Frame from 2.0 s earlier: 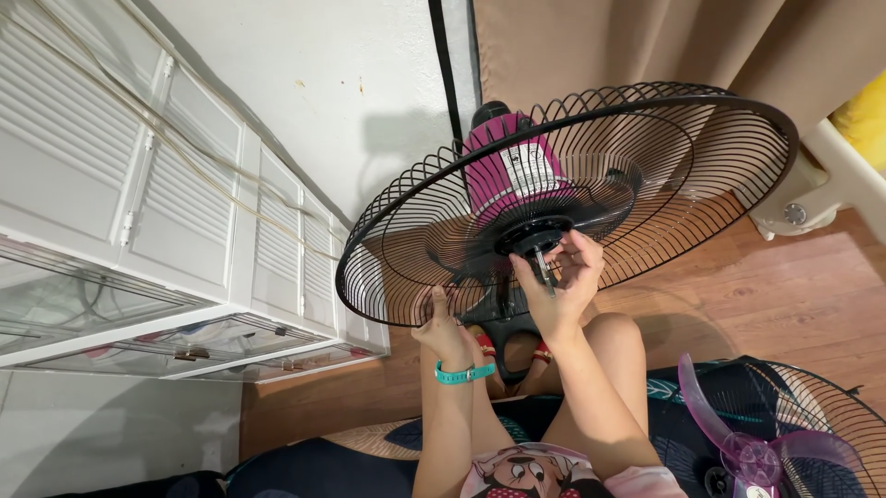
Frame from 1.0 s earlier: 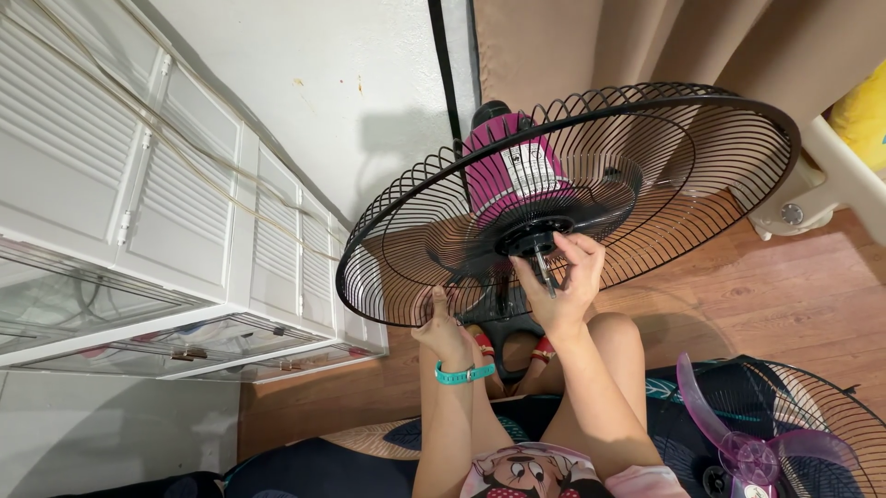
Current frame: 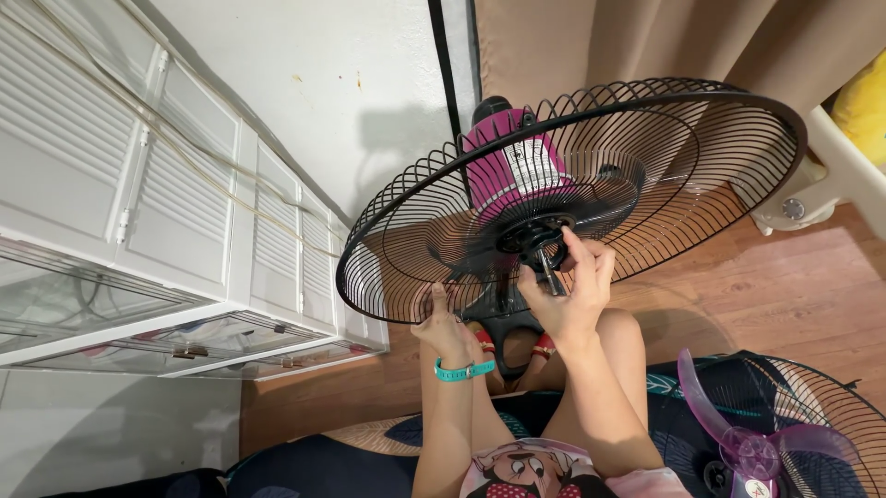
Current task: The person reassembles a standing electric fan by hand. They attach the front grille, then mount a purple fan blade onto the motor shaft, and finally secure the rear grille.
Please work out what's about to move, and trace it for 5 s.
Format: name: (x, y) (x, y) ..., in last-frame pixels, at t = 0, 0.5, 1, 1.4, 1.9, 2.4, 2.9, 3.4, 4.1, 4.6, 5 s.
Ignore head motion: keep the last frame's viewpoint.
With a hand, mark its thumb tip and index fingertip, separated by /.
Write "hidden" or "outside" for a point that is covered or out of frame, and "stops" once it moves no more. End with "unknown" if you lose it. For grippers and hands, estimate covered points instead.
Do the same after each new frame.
right hand: (531, 267)/(567, 229) (529, 267)/(564, 231) (525, 257)/(553, 237) (522, 259)/(541, 234) (516, 254)/(553, 229) (521, 250)/(557, 229) (511, 246)/(559, 233) (512, 255)/(554, 258) (514, 249)/(562, 232) (515, 256)/(563, 252) (514, 251)/(561, 238)

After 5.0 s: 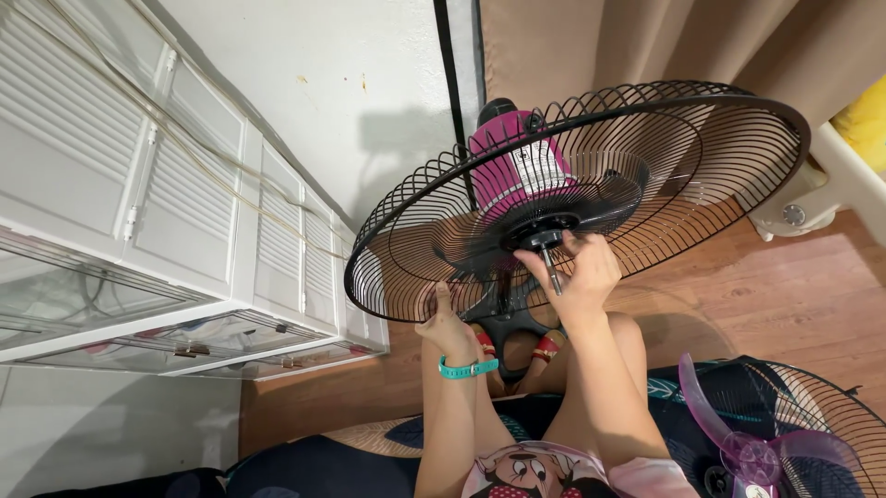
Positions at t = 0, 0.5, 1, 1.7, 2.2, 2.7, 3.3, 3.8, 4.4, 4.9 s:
black wire rear fan grille: (570, 205) (569, 203) (572, 207) (567, 206) (568, 206) (568, 206) (568, 205) (562, 206) (550, 210) (559, 213)
left hand: (441, 283)/(439, 283) (438, 284)/(435, 281) (441, 284)/(438, 283) (441, 283)/(438, 283) (441, 284)/(437, 284) (441, 285)/(436, 283) (440, 283)/(437, 282) (427, 295)/(380, 307) (535, 292)/(541, 278) (516, 284)/(525, 273)
right hand: (518, 251)/(566, 238) (518, 269)/(533, 276) (530, 256)/(540, 239) (528, 263)/(552, 253) (518, 252)/(565, 235) (524, 260)/(561, 248) (522, 244)/(566, 230) (526, 238)/(564, 230) (518, 246)/(549, 222) (516, 242)/(561, 227)

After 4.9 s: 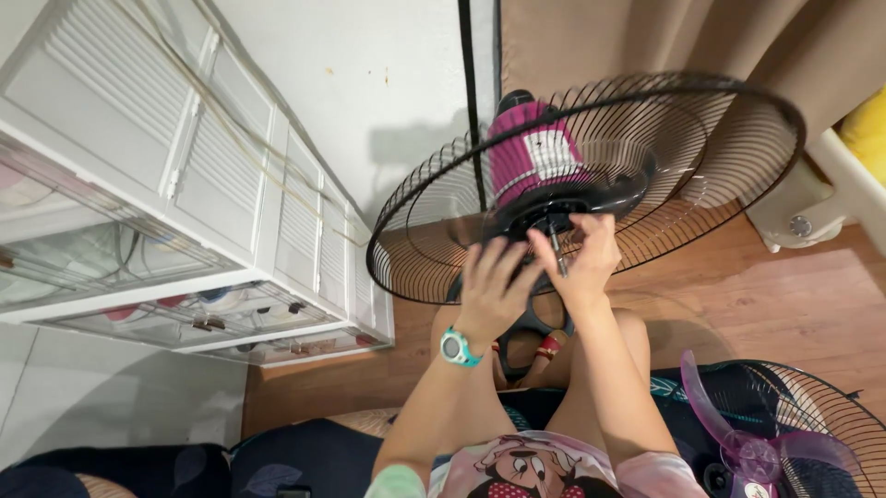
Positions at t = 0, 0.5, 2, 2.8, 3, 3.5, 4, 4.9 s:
translucent purple fan blade: (750, 455) (750, 455) (750, 455) (750, 455) (750, 455) (750, 455) (741, 447) (680, 364)
left hand: (527, 271)/(537, 259) (423, 264)/(358, 266) (512, 275)/(523, 249) (518, 249)/(533, 244) (514, 226)/(550, 242) (588, 296)/(604, 316) (667, 372)/(668, 381) (641, 375)/(633, 329)
right hand: (530, 231)/(574, 217) (534, 241)/(542, 219) (526, 230)/(572, 218) (558, 275)/(598, 259) (599, 310)/(631, 295) (703, 427)/(739, 420) (709, 468)/(763, 461) (674, 389)/(698, 345)

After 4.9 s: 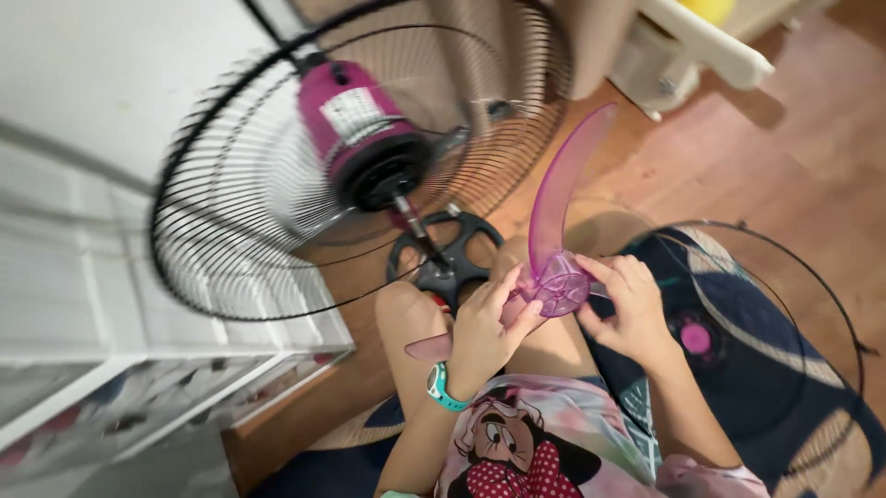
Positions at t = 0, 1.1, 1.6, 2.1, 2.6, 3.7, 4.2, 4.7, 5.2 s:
translucent purple fan blade: (558, 285) (496, 246) (545, 248) (553, 235) (456, 246) (433, 239) (437, 232) (432, 232) (425, 237)
left hand: (539, 306)/(519, 266) (423, 220)/(431, 230) (419, 223)/(439, 214) (416, 226)/(430, 212) (425, 226)/(428, 212) (394, 217)/(415, 206) (379, 246)/(401, 225) (303, 320)/(319, 326) (299, 175)/(298, 168)
right hand: (579, 303)/(578, 255) (506, 259)/(522, 217) (553, 259)/(562, 215) (565, 246)/(571, 201) (468, 256)/(475, 216) (438, 254)/(452, 209) (439, 248)/(452, 204) (405, 267)/(470, 199) (404, 266)/(445, 215)

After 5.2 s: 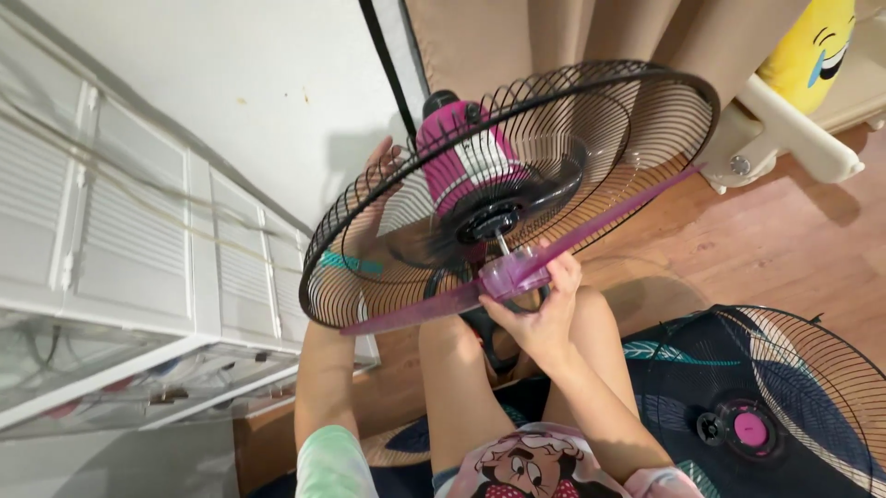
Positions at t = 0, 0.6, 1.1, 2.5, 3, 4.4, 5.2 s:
small black blade cap: (710, 429) (710, 429) (710, 429) (658, 369) (573, 295) (529, 298) (526, 296)
left hand: (387, 183)/(386, 177) (446, 128)/(439, 121) (402, 142)/(395, 128) (564, 346)/(566, 338) (506, 289)/(526, 275) (499, 295)/(494, 273) (503, 292)/(493, 273)
right hand: (486, 296)/(550, 259) (491, 284)/(555, 248) (515, 310)/(574, 254) (666, 353)/(651, 345) (550, 311)/(588, 264) (515, 304)/(536, 296) (517, 305)/(524, 309)

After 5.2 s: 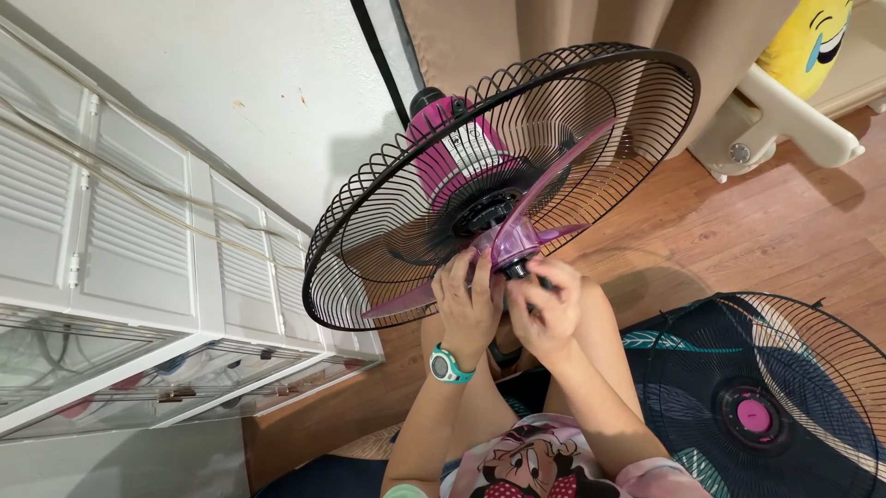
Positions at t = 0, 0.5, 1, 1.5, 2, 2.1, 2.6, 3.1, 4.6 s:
black front grille with pink badge: (753, 416) (753, 416) (753, 416) (753, 416) (753, 416) (753, 416) (753, 416) (753, 416) (795, 431)
left hand: (497, 271)/(485, 250) (498, 272)/(485, 251) (498, 271)/(485, 252) (500, 277)/(485, 253) (494, 279)/(482, 255) (497, 278)/(481, 257) (492, 279)/(481, 259) (519, 300)/(497, 294) (730, 457)/(734, 452)
right hand: (511, 282)/(517, 284) (516, 288)/(522, 292) (518, 284)/(529, 274) (504, 277)/(521, 265) (507, 291)/(500, 285) (510, 290)/(505, 286) (512, 289)/(502, 282) (567, 314)/(596, 291) (813, 462)/(841, 453)

